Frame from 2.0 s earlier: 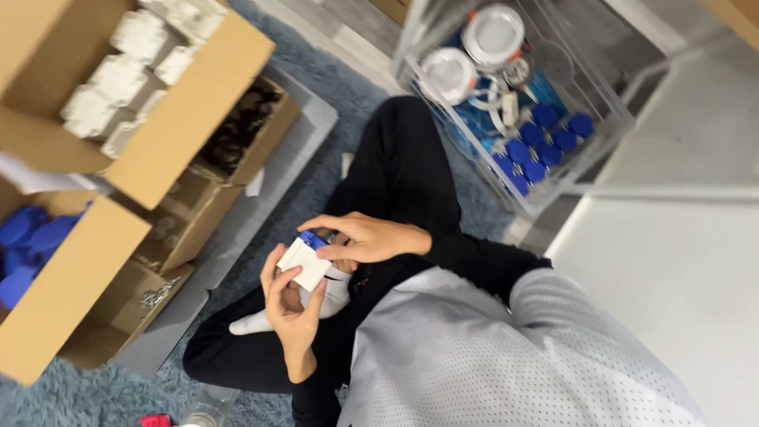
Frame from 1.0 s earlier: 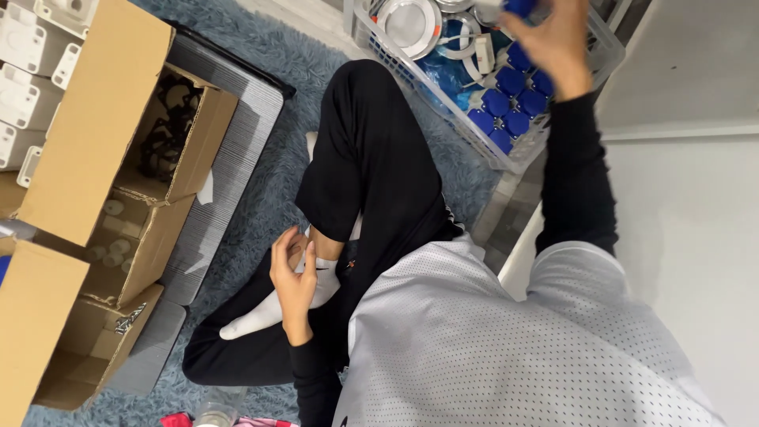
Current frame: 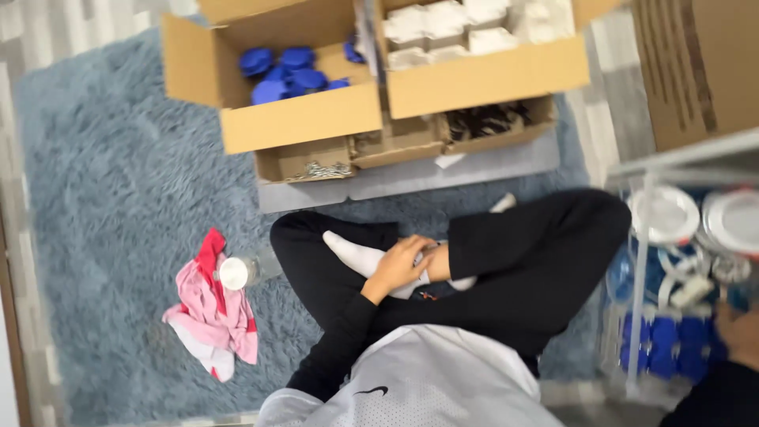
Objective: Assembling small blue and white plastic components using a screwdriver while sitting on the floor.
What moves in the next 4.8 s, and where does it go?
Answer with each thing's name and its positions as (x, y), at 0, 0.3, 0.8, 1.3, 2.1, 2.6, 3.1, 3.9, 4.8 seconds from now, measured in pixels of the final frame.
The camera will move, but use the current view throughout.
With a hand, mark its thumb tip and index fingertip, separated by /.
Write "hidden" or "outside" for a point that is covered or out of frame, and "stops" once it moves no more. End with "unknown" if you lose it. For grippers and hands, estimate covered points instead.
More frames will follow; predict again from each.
blue socket cap with black core: (296, 58) (296, 58) (296, 58) (296, 58) (315, 52) (299, 69) (272, 100) (389, 199) (397, 188)
left hand: (431, 257)/(434, 246) (432, 256)/(434, 244) (412, 254)/(418, 234) (317, 61)/(296, 30) (333, 58)/(304, 32) unknown
right hand: (705, 290)/(741, 294) (705, 290)/(732, 306) (700, 277)/(725, 294) (587, 218)/(628, 196) (578, 210)/(618, 190) (576, 203)/(615, 183) (495, 168)/(497, 138) (457, 100)/(458, 96) (475, 115)/(475, 107)

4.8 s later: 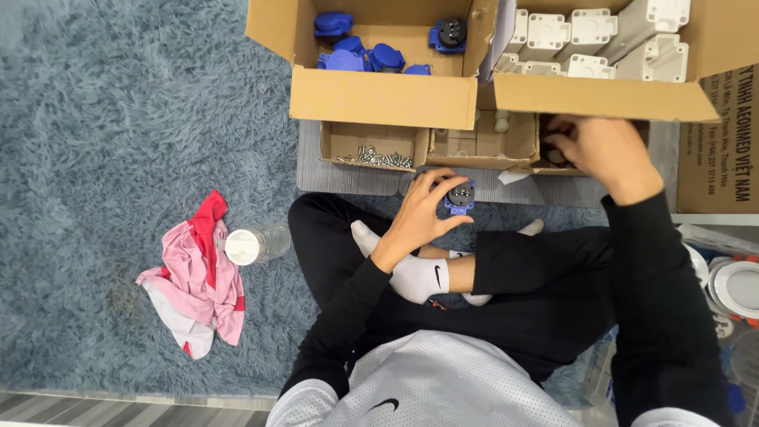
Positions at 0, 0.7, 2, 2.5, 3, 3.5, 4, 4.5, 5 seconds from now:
black rubber gasket: hidden (576, 139) (491, 190) (467, 186) (465, 184) (463, 184) (462, 184) (462, 190) (461, 197)
left hand: (472, 220)/(466, 180) (471, 220)/(466, 179) (448, 200)/(447, 181) (450, 199)/(453, 193) (452, 193)/(457, 188) (452, 193)/(457, 189) (451, 195)/(457, 191) (450, 203)/(454, 201) (464, 224)/(447, 199)
right hand: (553, 140)/(552, 131) (585, 126)/(577, 125) (505, 193)/(509, 184) (480, 195)/(486, 187) (478, 191)/(477, 189) (476, 189)/(475, 186) (474, 192)/(473, 189) (479, 203)/(472, 201) (474, 208)/(472, 206)

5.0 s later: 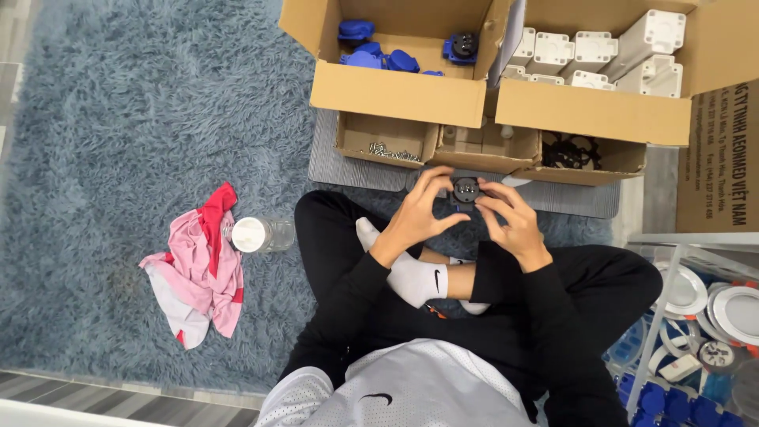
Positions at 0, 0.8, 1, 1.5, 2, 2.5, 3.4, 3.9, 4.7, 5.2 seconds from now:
blue socket cap with black core: (465, 192) (465, 196) (464, 196) (465, 197) (465, 196) (466, 195) (466, 194) (465, 194) (465, 195) (482, 210)
black rubber gasket: (465, 191) (465, 195) (464, 195) (465, 195) (465, 196) (466, 195) (466, 194) (465, 194) (465, 196) (482, 213)
left hand: (467, 216)/(452, 191) (465, 217)/(453, 182) (466, 218)/(453, 183) (466, 218)/(453, 184) (466, 217)/(454, 183) (466, 216)/(453, 185) (466, 214)/(454, 187) (466, 215)/(454, 187) (468, 217)/(455, 179) (485, 234)/(466, 193)
right hand: (477, 203)/(475, 201) (476, 208)/(474, 207) (476, 209)/(473, 207) (479, 209)/(476, 206) (479, 208)/(477, 205) (477, 209)/(476, 205) (472, 215)/(473, 206) (472, 215)/(473, 206) (480, 213)/(481, 201) (511, 207)/(507, 197)

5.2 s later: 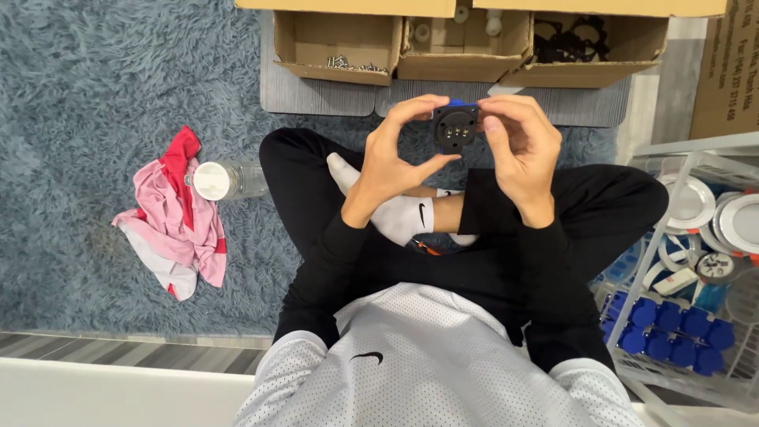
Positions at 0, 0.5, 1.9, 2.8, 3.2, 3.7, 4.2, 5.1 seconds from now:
blue socket cap with black core: (455, 125) (429, 146) (390, 152) (404, 162) (417, 157) (427, 152) (427, 148) (433, 140)
black rubber gasket: (455, 128) (429, 147) (390, 152) (406, 162) hidden hidden hidden hidden
white plastic socket housing: hidden hidden (552, 77) (454, 154) (451, 153) (453, 148) (453, 146) (462, 137)
left hand: (461, 154)/(434, 104) (436, 174)/(414, 127) (393, 167)/(384, 136) (415, 183)/(402, 138) (437, 178)/(415, 127) (441, 173)/(420, 127) (440, 165)/(420, 126) (447, 165)/(425, 117)
right hand: (491, 117)/(486, 105) (524, 86)/(522, 77) (588, 100)/(571, 63) (436, 185)/(469, 125) (436, 167)/(461, 127) (436, 159)/(456, 130) (439, 158)/(451, 128) (438, 150)/(458, 125)

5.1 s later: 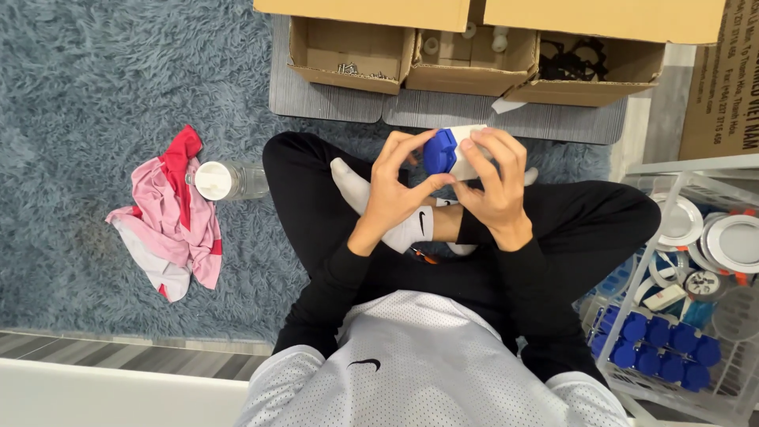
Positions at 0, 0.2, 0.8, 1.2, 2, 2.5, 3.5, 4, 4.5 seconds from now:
blue socket cap with black core: (440, 153) (434, 154) (381, 161) (369, 174) (367, 173) (365, 172) (374, 177) (396, 189) (409, 201)
white plastic socket housing: (467, 152) (460, 153) (395, 142) (384, 159) (385, 161) (384, 161) (393, 162) (404, 170) (414, 182)
small white plug: hidden hidden hidden hidden hidden hidden (431, 160) (429, 177) (438, 188)
left hand: (452, 178)/(432, 130) (443, 178)/(432, 135) (389, 163)/(387, 127) (376, 176)/(381, 143) (367, 173)/(384, 142) (366, 170)/(384, 141) (380, 173)/(386, 142) (420, 205)/(410, 151) (433, 218)/(425, 162)
right hand: (444, 162)/(465, 140) (443, 162)/(459, 142) (439, 137)/(444, 79) (438, 47)/(449, 58) (408, 30)/(442, 68) (416, 39)/(448, 70) (429, 169)/(429, 157) (434, 185)/(426, 175) (443, 192)/(437, 189)

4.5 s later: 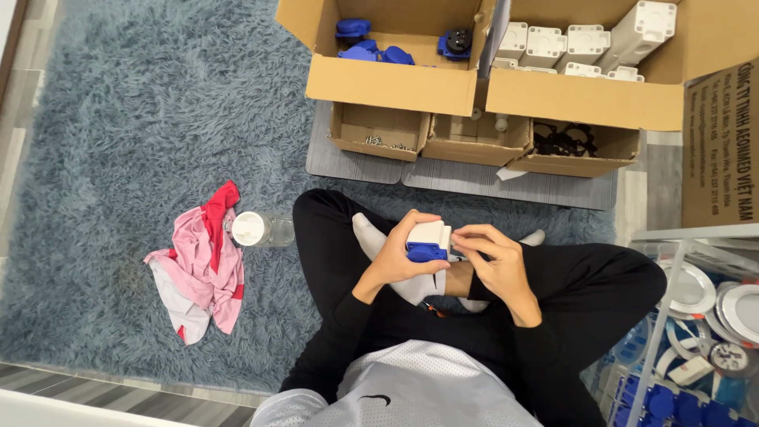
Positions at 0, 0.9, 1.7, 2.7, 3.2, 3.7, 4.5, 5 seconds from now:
blue socket cap with black core: (426, 251) (467, 252) (471, 186) stops
white plastic socket housing: (431, 235) (467, 236) (463, 190) stops
orange-handled screwdriver: (435, 311) (435, 311) (435, 311) hidden hidden hidden (507, 283) (538, 189)
left hand: (447, 267)/(440, 218) (485, 269)/(476, 220) (481, 206)/(466, 169) (433, 241)/(417, 212) (444, 276)/(443, 256) (443, 288)/(444, 271) (443, 284)/(450, 279) (415, 221)/(408, 216)
right hand: (456, 244)/(451, 242) (500, 241)/(486, 239) (495, 425)/(475, 418) (435, 317)/(428, 304) (435, 301)/(430, 301) (435, 306)/(436, 300) (516, 288)/(521, 270) (580, 181)/(588, 162)

